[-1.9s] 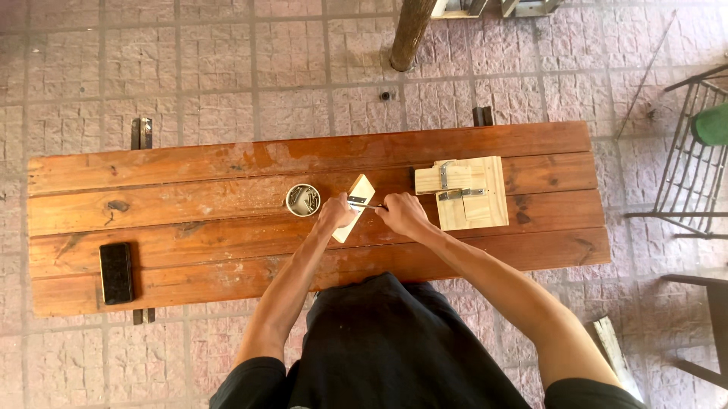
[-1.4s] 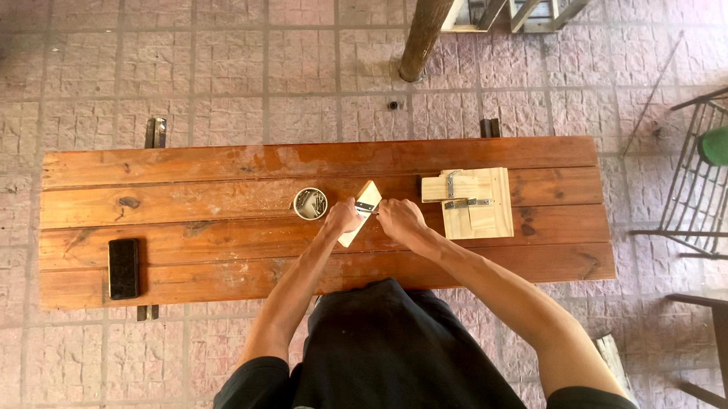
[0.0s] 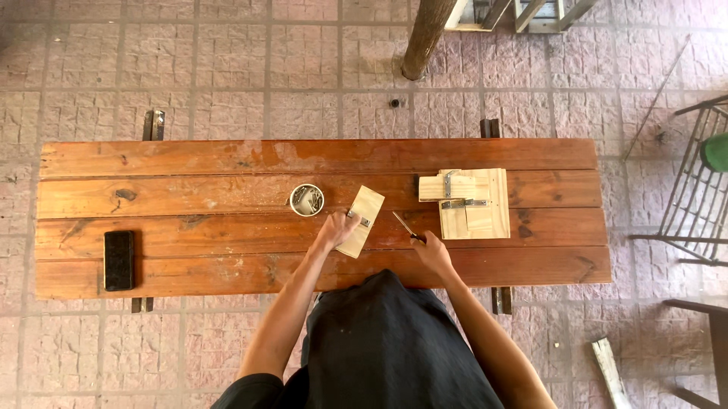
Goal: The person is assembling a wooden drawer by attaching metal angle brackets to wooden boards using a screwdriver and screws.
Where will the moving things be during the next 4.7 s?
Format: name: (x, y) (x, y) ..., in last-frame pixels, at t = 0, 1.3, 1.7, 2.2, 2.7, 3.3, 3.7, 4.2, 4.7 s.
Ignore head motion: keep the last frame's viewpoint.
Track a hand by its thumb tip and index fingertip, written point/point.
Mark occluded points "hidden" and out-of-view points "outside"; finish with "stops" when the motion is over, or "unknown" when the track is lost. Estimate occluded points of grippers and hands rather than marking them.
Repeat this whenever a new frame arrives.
screwdriver with black and yellow handle: (412, 232) (398, 243) (378, 250) (350, 264) (300, 242) (291, 236) (283, 230) (280, 238) (280, 238)
small wooden board with metal bracket: (359, 222) (337, 224) stops
large square wooden panel: (479, 203) (479, 203) (479, 203) (479, 203) (479, 203) (479, 203) (479, 203) (479, 203) (463, 206)
small wooden board with metal bracket: (448, 186) (448, 186) (448, 186) (448, 186) (448, 186) (448, 186) (448, 186) (448, 186) (431, 188)
small wooden board with metal bracket: (454, 211) (454, 211) (454, 211) (454, 211) (454, 211) (454, 211) (454, 211) (454, 211) (437, 212)
small wooden board with metal bracket: (478, 208) (478, 208) (478, 208) (478, 208) (478, 208) (478, 208) (478, 208) (478, 208) (462, 209)
left hand: (354, 227)/(358, 226) (344, 227)/(331, 224) (335, 225)/(326, 213) (324, 225)/(322, 216) (273, 229)/(268, 227) (286, 240)/(281, 234) (280, 234)/(277, 234) (371, 243)/(371, 246) (432, 216)/(414, 207)
right hand: (409, 242)/(417, 240) (398, 258)/(405, 249) (376, 261)/(381, 249) (348, 272)/(348, 262) (284, 257)/(294, 251) (277, 250)/(285, 240) (291, 250)/(296, 244) (410, 229)/(406, 231) (478, 216)/(492, 202)

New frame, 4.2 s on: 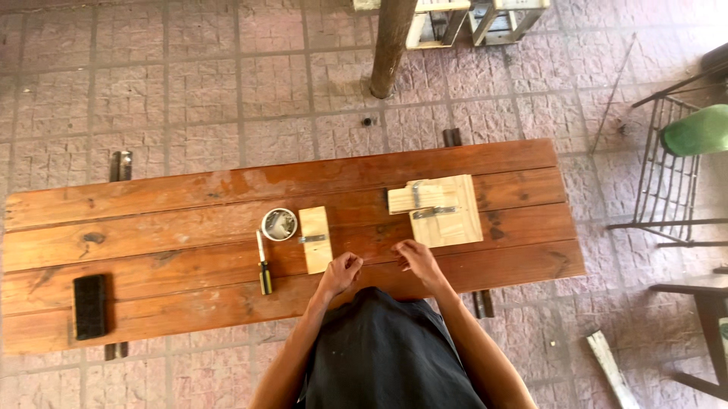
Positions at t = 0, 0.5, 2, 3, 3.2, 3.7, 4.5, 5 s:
large square wooden panel: (450, 210) (447, 215) (396, 227) (386, 229) (386, 229) (386, 229) (392, 228) (391, 221)
small wooden board with metal bracket: (416, 198) (413, 201) (365, 215) (437, 208) (452, 210) (454, 208) stops
small wooden board with metal bracket: (424, 220) (423, 223) (372, 239) (440, 232) (454, 233) (456, 231) (463, 226) (463, 226)
small wooden board with metal bracket: (448, 215) (446, 218) (396, 233) (467, 229) (481, 231) (483, 229) stops
left hand: (361, 261)/(361, 264) (417, 228)/(399, 221) (368, 244)/(357, 231) (434, 238)/(425, 223) (445, 238)/(434, 226) (451, 234)/(442, 223) (410, 248)/(395, 233) (401, 246)/(391, 224)
right hand: (397, 243)/(394, 246) (463, 223)/(475, 208) (403, 240)/(407, 228) (474, 233)/(478, 221) (488, 235)/(493, 223) (490, 234)/(493, 224) (464, 213)/(461, 188) (462, 206)/(457, 192)

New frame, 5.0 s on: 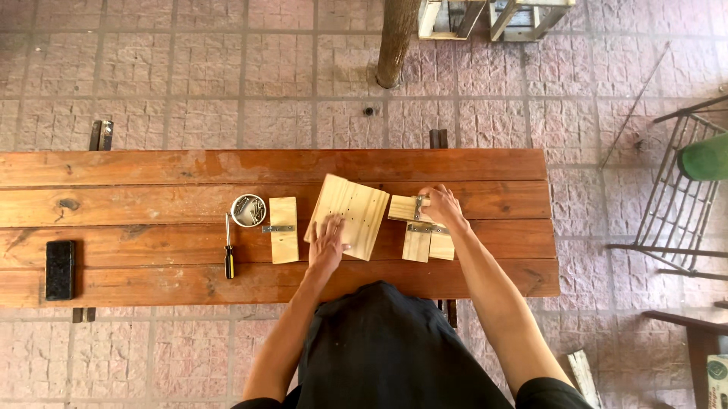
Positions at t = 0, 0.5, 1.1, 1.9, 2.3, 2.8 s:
small wooden board with metal bracket: (417, 209) (421, 211) (420, 186) (344, 194) (357, 190) (356, 192)
left hand: (349, 245)/(343, 220) (357, 237)/(341, 205) (335, 252)/(346, 218) (339, 202)/(338, 192) (346, 196)/(353, 191) (346, 200)/(351, 192)
right hand: (422, 209)/(420, 194) (426, 201)/(424, 196) (433, 185)/(435, 177) (356, 225)/(365, 208) (363, 201)/(367, 184) (365, 196)/(366, 189)

